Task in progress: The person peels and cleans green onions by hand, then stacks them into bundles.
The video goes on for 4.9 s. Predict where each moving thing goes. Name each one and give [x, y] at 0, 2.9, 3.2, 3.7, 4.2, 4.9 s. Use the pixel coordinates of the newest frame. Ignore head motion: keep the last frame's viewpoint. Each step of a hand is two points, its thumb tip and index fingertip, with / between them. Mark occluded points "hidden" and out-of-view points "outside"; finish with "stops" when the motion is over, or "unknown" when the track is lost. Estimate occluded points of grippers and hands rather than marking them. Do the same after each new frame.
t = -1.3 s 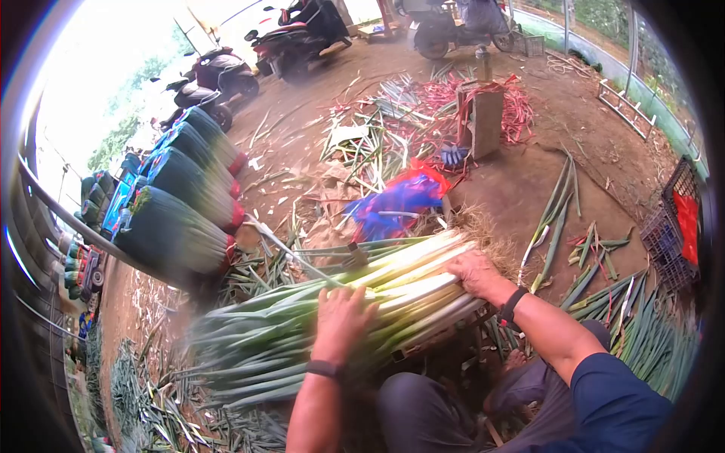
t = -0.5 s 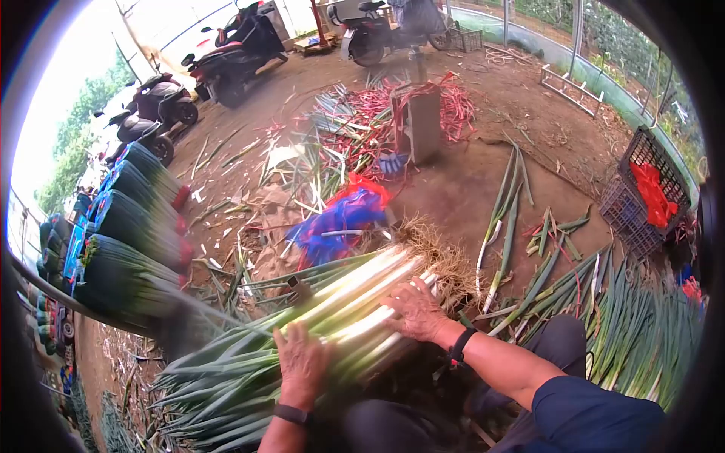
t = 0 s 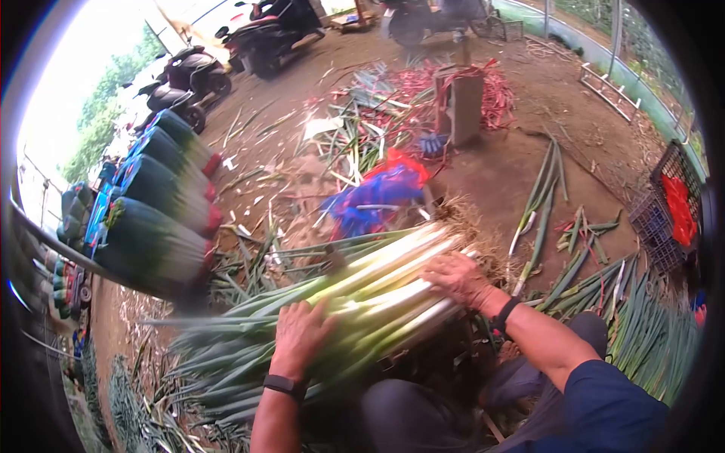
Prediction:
small bunch of green onions: hidden [648, 323] [638, 260] [554, 53] [341, 288] [357, 280]
left hand: [334, 320]/[324, 303] [362, 334]/[321, 309] [356, 331]/[319, 309] [363, 331]/[323, 309] [369, 335]/[331, 312] [367, 335]/[330, 319]
right hand: [432, 291]/[426, 276] [638, 329]/[631, 319] [632, 268]/[629, 257] [526, 184]/[528, 134] [425, 253]/[407, 248] [402, 281]/[406, 253]

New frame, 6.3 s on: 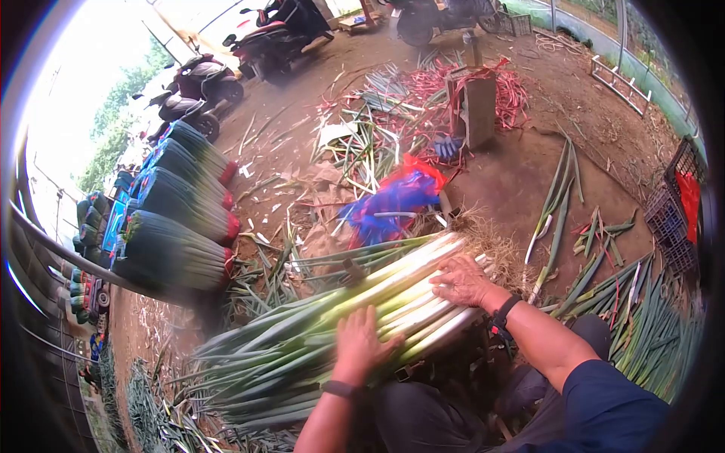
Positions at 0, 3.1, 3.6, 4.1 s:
small bunch of green onions: hidden hidden [690, 296] [489, 163]

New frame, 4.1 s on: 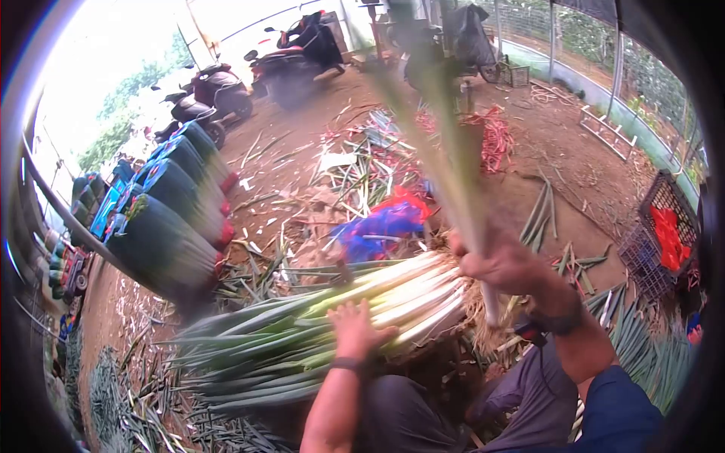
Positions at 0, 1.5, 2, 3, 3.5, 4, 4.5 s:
small bunch of green onions: [455, 170] [351, 294] [347, 297] hidden hidden hidden hidden
small bunch of green onions: hidden hidden hidden [600, 399] [616, 385] [634, 366] [669, 245]
left hand: [396, 331]/[360, 299] [383, 331]/[367, 310] [367, 311]/[353, 294] [351, 308]/[340, 294] unknown
right hand: [466, 258]/[454, 237] [412, 285]/[414, 273] [414, 284]/[414, 277] [576, 427]/[573, 430] unknown

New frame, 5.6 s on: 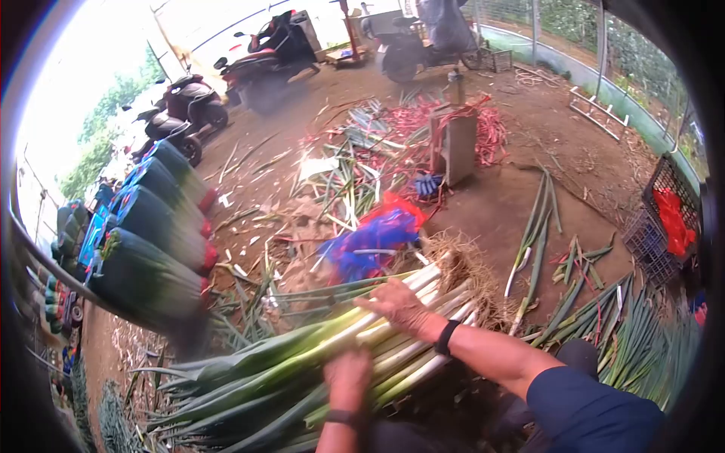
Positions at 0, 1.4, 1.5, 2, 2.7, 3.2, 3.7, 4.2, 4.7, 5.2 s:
left hand: [369, 349]/[358, 348] [333, 338]/[311, 321] [336, 342]/[310, 321] [336, 334]/[314, 319] [291, 328]/[284, 333] [245, 347]/[240, 353] [222, 360]/[218, 362] [252, 358]/[248, 355] [372, 344]/[347, 329] [370, 344]/[349, 329]
right hand: [381, 307]/[357, 300] [400, 298]/[394, 278] [399, 296]/[395, 278] [403, 304]/[397, 287] unknown

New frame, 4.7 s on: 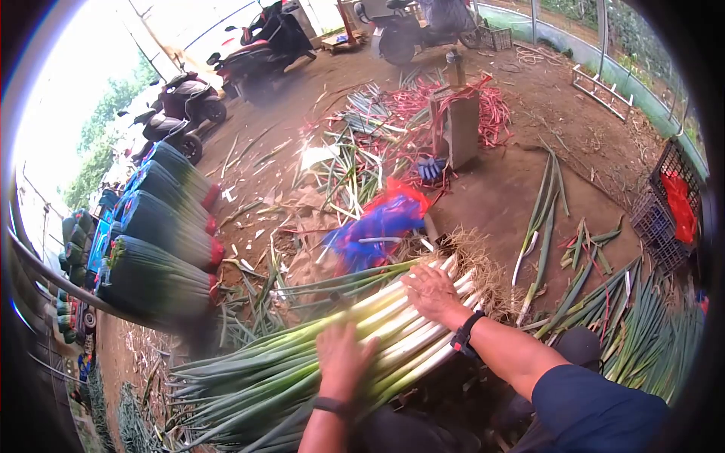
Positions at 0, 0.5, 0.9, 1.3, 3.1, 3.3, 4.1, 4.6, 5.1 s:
green onion with long white stalk: hidden hidden hidden hidden [659, 322] [655, 296] [332, 341] [338, 326] [338, 325]
left hand: [377, 340]/[351, 324] [375, 339]/[354, 325] [377, 345]/[355, 325] [366, 344]/[348, 324] [355, 338]/[339, 320] [362, 343]/[345, 322] [379, 342]/[356, 322] [380, 345]/[357, 327] [354, 344]/[328, 324]
right hand: [409, 293]/[405, 279] [421, 290]/[428, 286] [420, 289]/[423, 272] [530, 268]/[521, 254] [641, 344]/[636, 339] [659, 292]/[657, 291] [370, 316]/[359, 312] [400, 301]/[397, 294] [406, 291]/[408, 282]

